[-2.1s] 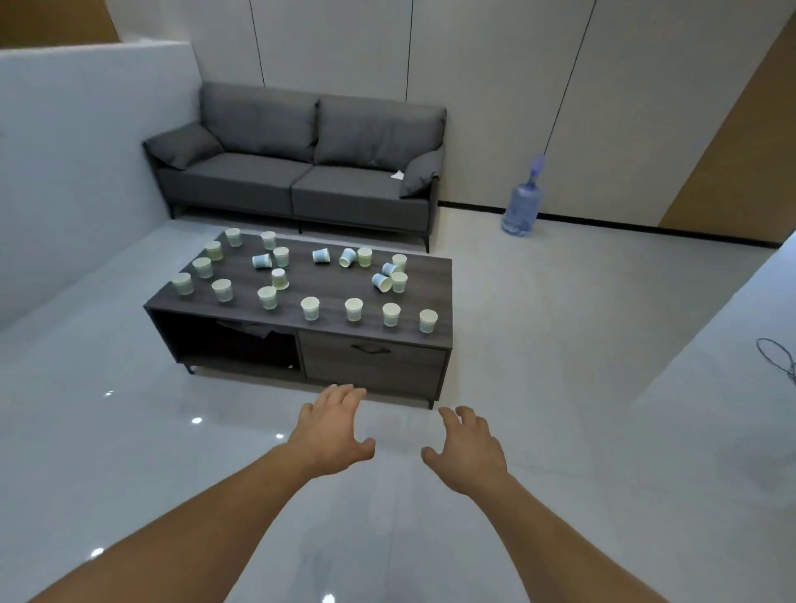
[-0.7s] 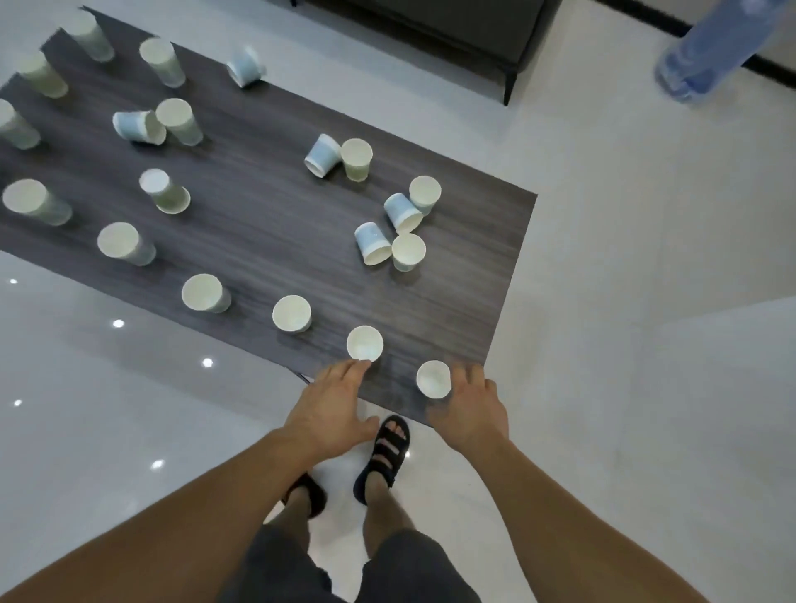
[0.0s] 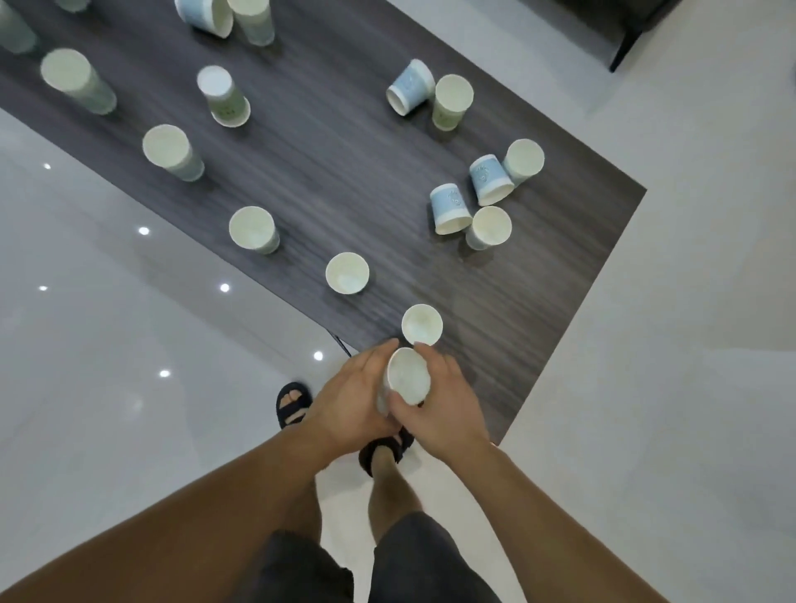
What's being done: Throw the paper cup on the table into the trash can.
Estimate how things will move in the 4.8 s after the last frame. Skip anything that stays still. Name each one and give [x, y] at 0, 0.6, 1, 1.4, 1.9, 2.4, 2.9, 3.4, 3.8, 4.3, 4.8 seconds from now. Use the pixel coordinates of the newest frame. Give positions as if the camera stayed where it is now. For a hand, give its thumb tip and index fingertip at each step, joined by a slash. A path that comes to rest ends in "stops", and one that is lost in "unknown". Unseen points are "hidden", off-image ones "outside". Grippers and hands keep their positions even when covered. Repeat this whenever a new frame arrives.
white and blue paper cup: [405, 377] [303, 390] [371, 322] [473, 407] outside outside outside outside outside outside outside
white and blue paper cup: [422, 324] [405, 330] [440, 336] [541, 509] outside hidden hidden outside outside outside outside
left hand: [412, 420]/[403, 343] [317, 413]/[292, 357] [382, 355]/[369, 282] [464, 461]/[513, 369] outside outside unknown
right hand: [386, 391]/[414, 341] [399, 348]/[415, 311] [434, 351]/[450, 307] [517, 514]/[579, 478] outside outside unknown

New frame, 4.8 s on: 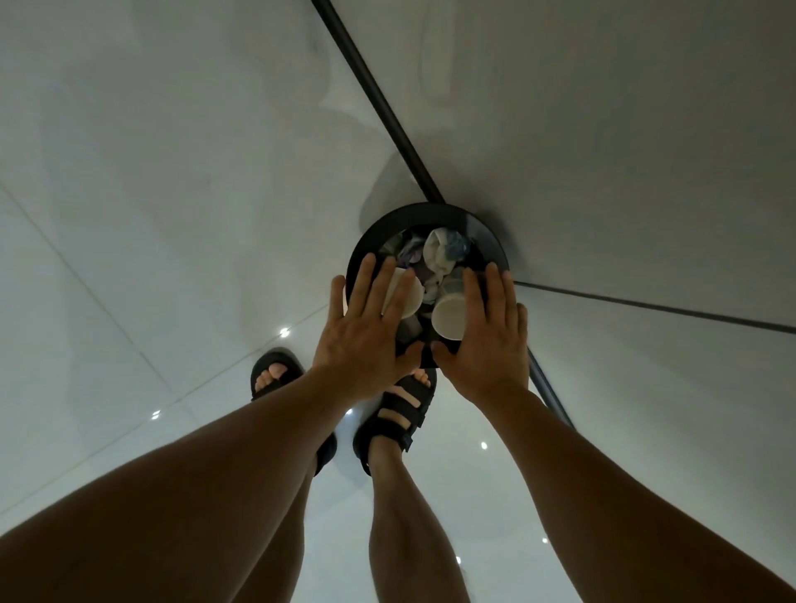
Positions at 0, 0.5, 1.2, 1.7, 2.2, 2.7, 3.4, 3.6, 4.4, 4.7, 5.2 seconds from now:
left hand: [430, 340]/[406, 269] [355, 334]/[310, 227] unknown
right hand: [432, 342]/[473, 273] [401, 351]/[449, 246] unknown

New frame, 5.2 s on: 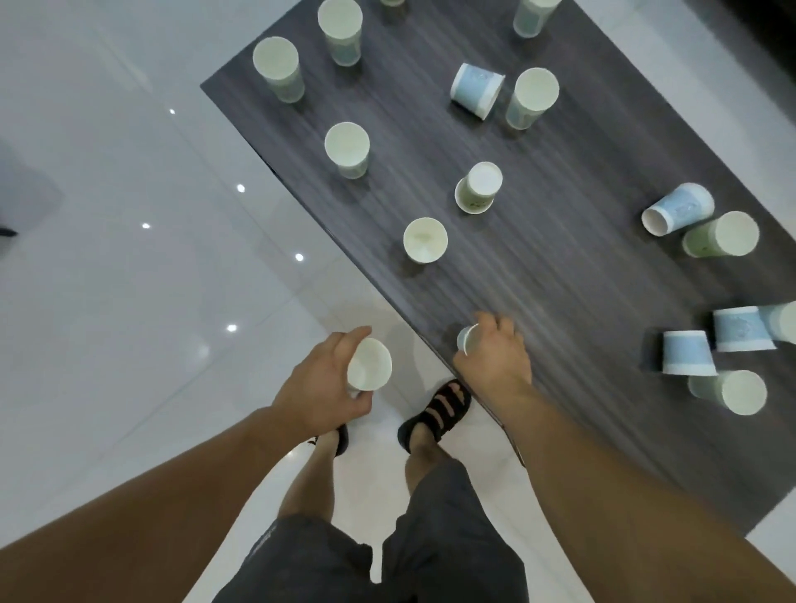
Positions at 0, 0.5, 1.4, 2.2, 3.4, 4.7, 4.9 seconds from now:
white and blue paper cup: [368, 364] [535, 319] outside outside outside outside outside
white and blue paper cup: [468, 339] [578, 379] outside outside outside outside outside
left hand: [373, 393]/[366, 327] [523, 365]/[571, 257] outside outside outside outside outside
right hand: [462, 354]/[480, 316] [571, 400]/[601, 343] outside outside outside outside outside

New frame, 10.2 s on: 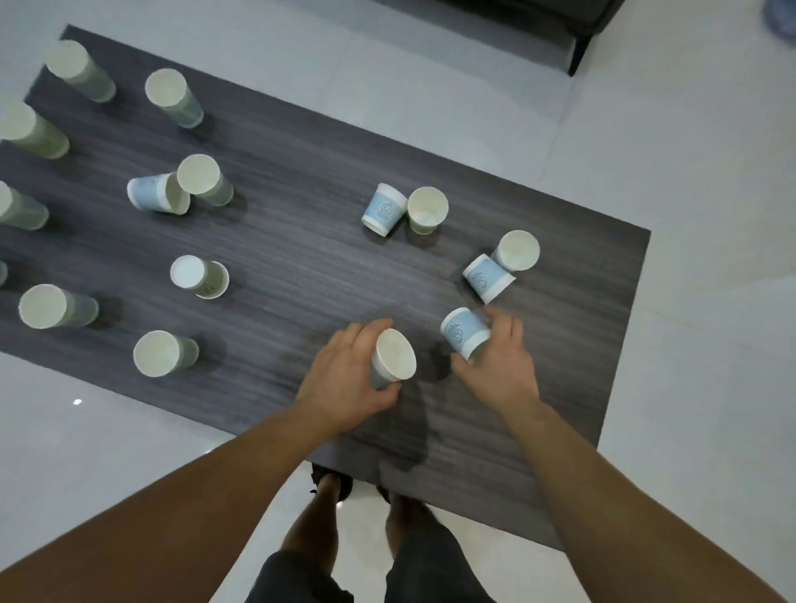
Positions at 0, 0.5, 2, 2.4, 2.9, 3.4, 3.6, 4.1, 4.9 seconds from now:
white and blue paper cup: [392, 357] [518, 471] hidden hidden outside outside outside outside hidden
white and blue paper cup: [465, 332] [575, 535] hidden hidden outside outside outside outside hidden
left hand: [397, 384]/[386, 320] [493, 511]/[551, 416] unknown
right hand: [453, 356]/[482, 314] [551, 559]/[614, 507] unknown

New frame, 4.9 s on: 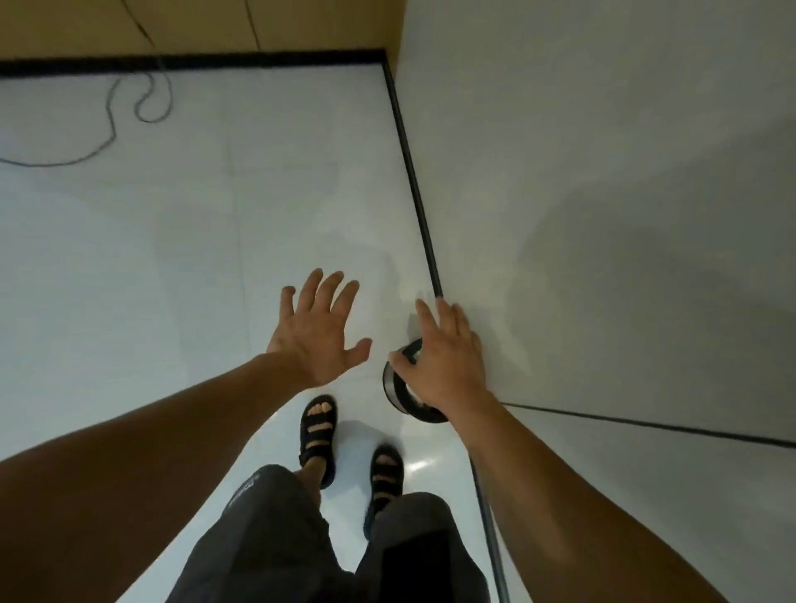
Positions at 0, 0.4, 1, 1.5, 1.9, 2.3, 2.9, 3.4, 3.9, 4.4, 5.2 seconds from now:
left hand: [370, 336]/[351, 276] [132, 530]/[33, 465] unknown
right hand: [391, 346]/[423, 294] [208, 503]/[208, 394] outside unknown

